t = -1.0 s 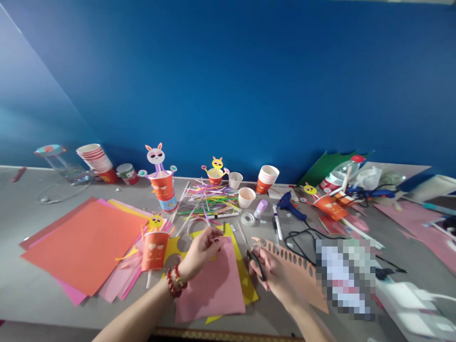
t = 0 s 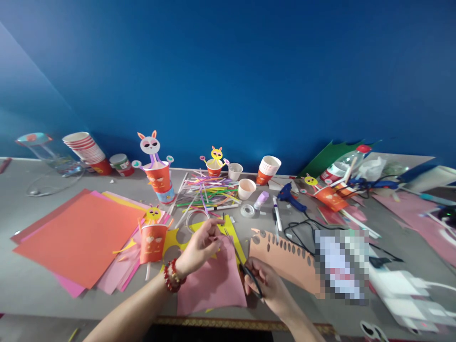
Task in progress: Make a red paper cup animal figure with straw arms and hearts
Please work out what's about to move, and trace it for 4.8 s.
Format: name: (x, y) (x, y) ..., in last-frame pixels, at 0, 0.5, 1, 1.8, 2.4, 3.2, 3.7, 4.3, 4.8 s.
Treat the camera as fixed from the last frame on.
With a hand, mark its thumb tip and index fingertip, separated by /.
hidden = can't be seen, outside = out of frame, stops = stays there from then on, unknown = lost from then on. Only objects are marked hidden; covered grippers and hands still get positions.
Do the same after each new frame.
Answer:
black-handled scissors: (249, 273) (250, 275) (256, 264) (262, 252) (263, 258) stops
pink paper sheet with cut edge: (212, 276) (212, 276) (211, 272) (207, 280) (198, 274) (202, 267) (192, 259) (197, 261) (203, 274)
white marker with purple tip: (278, 216) (278, 216) (278, 216) (278, 216) (278, 216) (278, 214) (277, 212) (272, 253) (242, 249)
small white marker cap: hidden hidden hidden hidden hidden hidden hidden (245, 235) (233, 222)
left hand: (223, 240)/(224, 223) (224, 241)/(225, 224) (220, 233)/(223, 230) (222, 242)/(230, 244) (233, 267)/(231, 267) (212, 302)/(221, 260) (202, 293)/(229, 275) (221, 282)/(234, 272) (197, 261)/(209, 254)

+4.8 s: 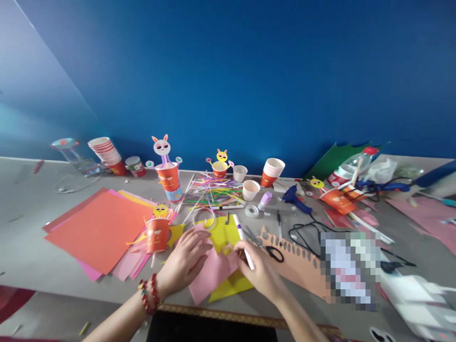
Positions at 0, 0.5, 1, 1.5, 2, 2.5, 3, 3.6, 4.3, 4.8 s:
pink paper sheet with cut edge: (207, 266) (206, 230) (203, 238) (201, 237) (205, 244) (202, 240) stops
white marker with purple tip: (244, 243) (252, 237) (244, 244) (256, 256) (255, 271) (264, 249) (254, 248) stops
small white marker cap: (236, 219) (248, 214) (242, 221) (227, 251) (226, 280) hidden hidden (224, 277) stops
left hand: (202, 254)/(213, 248) (210, 250)/(220, 239) (220, 268)/(231, 258) (231, 252)/(228, 251) (228, 278)/(215, 298) (225, 275)/(232, 266) (229, 282)/(240, 260) stops
right hand: (238, 253)/(234, 254) (238, 244)/(241, 243) (239, 251)/(235, 250) (241, 249)/(240, 260) (244, 262)/(246, 276) (247, 244)/(246, 245) (241, 248)/(245, 254) stops

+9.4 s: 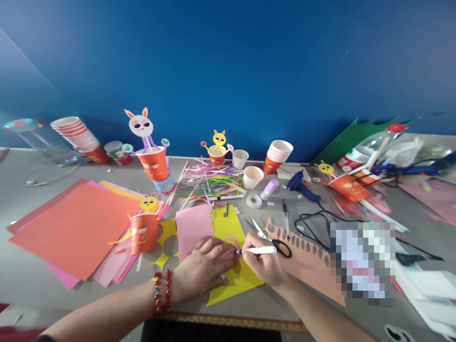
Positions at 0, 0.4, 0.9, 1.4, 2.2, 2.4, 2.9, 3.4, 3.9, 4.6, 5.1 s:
white marker with purple tip: (258, 250) (257, 251) (257, 251) (255, 251) (257, 250) (258, 249) (263, 248) (258, 247) (255, 243) (254, 243) (246, 248)
right hand: (245, 248)/(249, 257) (244, 248)/(247, 258) (243, 248)/(247, 257) (243, 248)/(247, 258) (245, 247)/(249, 257) (245, 246)/(249, 256) (246, 243)/(247, 249) (242, 246)/(245, 253) (242, 244)/(246, 252) (241, 243)/(245, 251) (234, 248)/(236, 255)

